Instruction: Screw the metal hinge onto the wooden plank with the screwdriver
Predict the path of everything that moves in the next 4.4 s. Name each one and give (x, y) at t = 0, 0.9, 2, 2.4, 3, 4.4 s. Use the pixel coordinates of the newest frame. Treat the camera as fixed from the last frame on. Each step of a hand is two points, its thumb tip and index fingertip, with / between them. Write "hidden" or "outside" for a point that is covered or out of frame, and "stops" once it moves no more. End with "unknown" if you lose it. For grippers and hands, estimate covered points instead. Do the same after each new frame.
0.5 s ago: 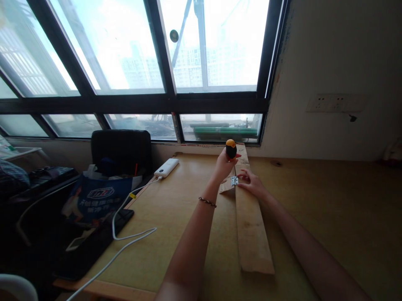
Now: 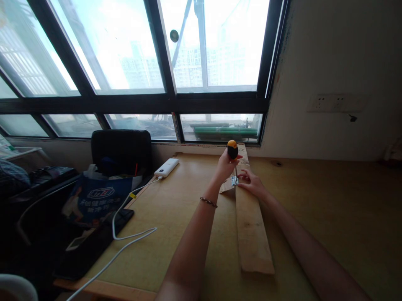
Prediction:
yellow and black screwdriver: (233, 156) (231, 157) (225, 157) (227, 158) (229, 158) (223, 157)
left hand: (240, 162)/(237, 154) (239, 160)/(234, 155) (237, 161)/(230, 156) (238, 164)/(230, 157) (239, 165)/(229, 161) (232, 164)/(229, 157)

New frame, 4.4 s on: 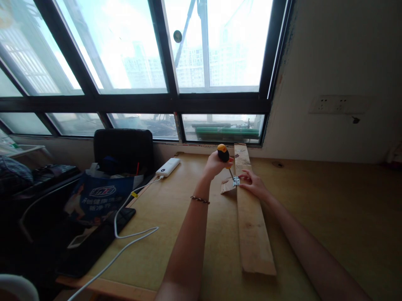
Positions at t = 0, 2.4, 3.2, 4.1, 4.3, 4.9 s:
yellow and black screwdriver: (225, 157) hidden (307, 217) (307, 214) (307, 214) (311, 215)
left hand: (234, 164)/(231, 158) (285, 204)/(297, 195) (297, 219)/(305, 208) (229, 192)/(230, 176) (228, 192)/(231, 179) (220, 185)/(215, 177)

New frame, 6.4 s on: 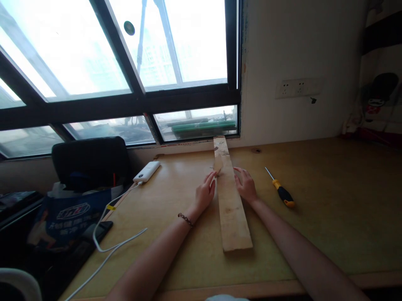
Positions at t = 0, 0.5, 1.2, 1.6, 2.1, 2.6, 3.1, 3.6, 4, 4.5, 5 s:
small hinged wooden piece: (216, 170) (224, 171) (224, 171) (223, 170) (223, 171) (224, 170) (224, 168) (218, 165) (212, 170) (206, 171) (205, 175)
left hand: (214, 183)/(216, 172) (215, 184)/(213, 170) (216, 183)/(214, 170) (214, 184)/(213, 170) (213, 184)/(215, 172) (215, 184)/(217, 173) (220, 186)/(224, 178) (215, 179)/(216, 169) (213, 179)/(213, 171) (209, 177)/(208, 175) (201, 175)/(203, 176)
right hand: (237, 176)/(234, 168) (232, 178)/(229, 170) (232, 177)/(228, 173) (232, 178)/(228, 172) (232, 178)/(229, 172) (237, 175)/(237, 167) (238, 175)/(241, 164) (227, 179)/(227, 165) (223, 184)/(218, 173) (232, 177)/(233, 166) (235, 177)/(238, 169)

